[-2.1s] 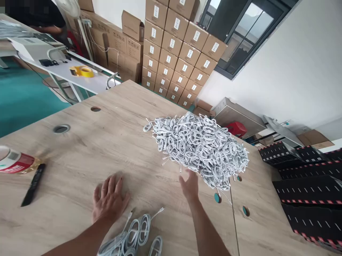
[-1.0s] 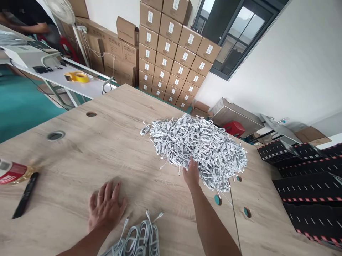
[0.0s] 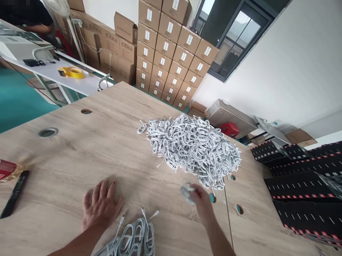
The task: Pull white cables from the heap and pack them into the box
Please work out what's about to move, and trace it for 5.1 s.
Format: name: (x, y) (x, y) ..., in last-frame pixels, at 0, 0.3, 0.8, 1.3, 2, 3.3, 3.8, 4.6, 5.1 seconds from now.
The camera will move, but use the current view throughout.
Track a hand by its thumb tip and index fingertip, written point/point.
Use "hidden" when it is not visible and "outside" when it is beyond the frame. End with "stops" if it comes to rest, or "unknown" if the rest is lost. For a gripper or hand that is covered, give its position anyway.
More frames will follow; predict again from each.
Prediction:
coiled white cable: (188, 193) (142, 235) hidden hidden hidden hidden hidden hidden hidden
coiled white cable: hidden (176, 175) (177, 171) (167, 196) (141, 215) (141, 215) (141, 215) (141, 215) hidden
right hand: (189, 192)/(188, 189) (167, 204)/(165, 194) (175, 173)/(176, 170) (170, 194)/(169, 187) unknown

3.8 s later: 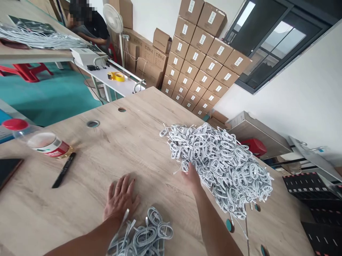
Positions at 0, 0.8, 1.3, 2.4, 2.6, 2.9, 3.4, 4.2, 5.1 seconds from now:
coiled white cable: hidden hidden hidden hidden hidden (214, 163) (183, 214) (169, 231) hidden
left hand: (135, 193)/(132, 178) (136, 192)/(133, 178) (135, 192)/(133, 177) (135, 192)/(132, 177) (135, 192)/(132, 178) (134, 191)/(132, 177) (135, 189)/(132, 176) (137, 186)/(134, 174) (139, 186)/(135, 172)
right hand: (181, 173)/(184, 164) (197, 182)/(198, 179) (186, 183)/(190, 177) (188, 178)/(183, 172) (187, 176)/(185, 172) (211, 163)/(216, 162) (179, 220)/(182, 214) unknown

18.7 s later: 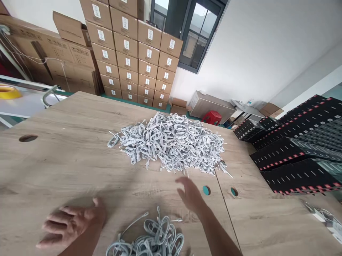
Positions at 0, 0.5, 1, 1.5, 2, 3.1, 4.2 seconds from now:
coiled white cable: hidden hidden (173, 158) (176, 185) (117, 230) stops
coiled white cable: hidden hidden hidden hidden hidden (185, 171) (140, 230)
right hand: (180, 190)/(175, 181) (179, 158)/(177, 155) (171, 157)/(170, 158) (170, 193)/(169, 189) (179, 167)/(175, 166) (181, 164)/(184, 165) (154, 182)/(151, 180)

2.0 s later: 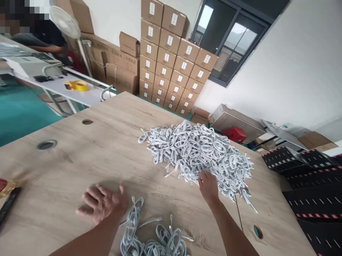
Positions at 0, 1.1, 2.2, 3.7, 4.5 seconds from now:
coiled white cable: hidden (203, 182) (151, 227) hidden hidden
left hand: (120, 183)/(95, 184) (119, 183)/(95, 184) (118, 184)/(95, 185) (117, 184)/(95, 186) (163, 238)/(167, 223)
right hand: (197, 176)/(193, 174) (202, 174)/(204, 176) (170, 184)/(167, 180) outside/(138, 253) (205, 188)/(205, 183)

